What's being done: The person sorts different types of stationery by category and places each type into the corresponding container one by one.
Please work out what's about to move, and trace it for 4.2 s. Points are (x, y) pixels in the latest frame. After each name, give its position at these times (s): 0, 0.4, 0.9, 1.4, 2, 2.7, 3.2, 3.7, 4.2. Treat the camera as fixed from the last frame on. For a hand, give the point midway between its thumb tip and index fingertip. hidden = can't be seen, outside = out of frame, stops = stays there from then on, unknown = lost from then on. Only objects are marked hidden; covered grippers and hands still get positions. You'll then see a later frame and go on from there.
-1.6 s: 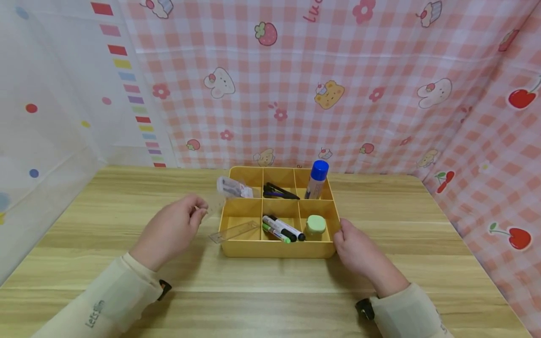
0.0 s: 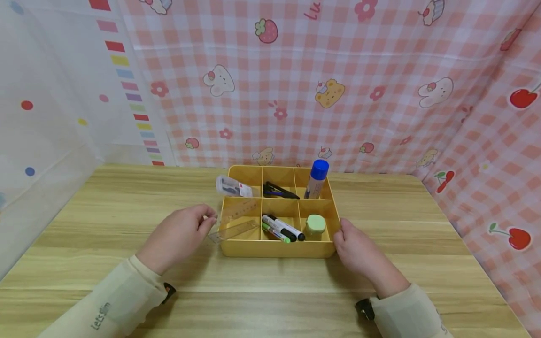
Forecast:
clear plastic ruler: (235, 212) (236, 213) (236, 218) (236, 224) (237, 228) stops
left hand: (217, 217) (218, 218) (222, 219) (224, 219) (228, 221) (230, 221) (230, 219) (232, 216) (232, 215)

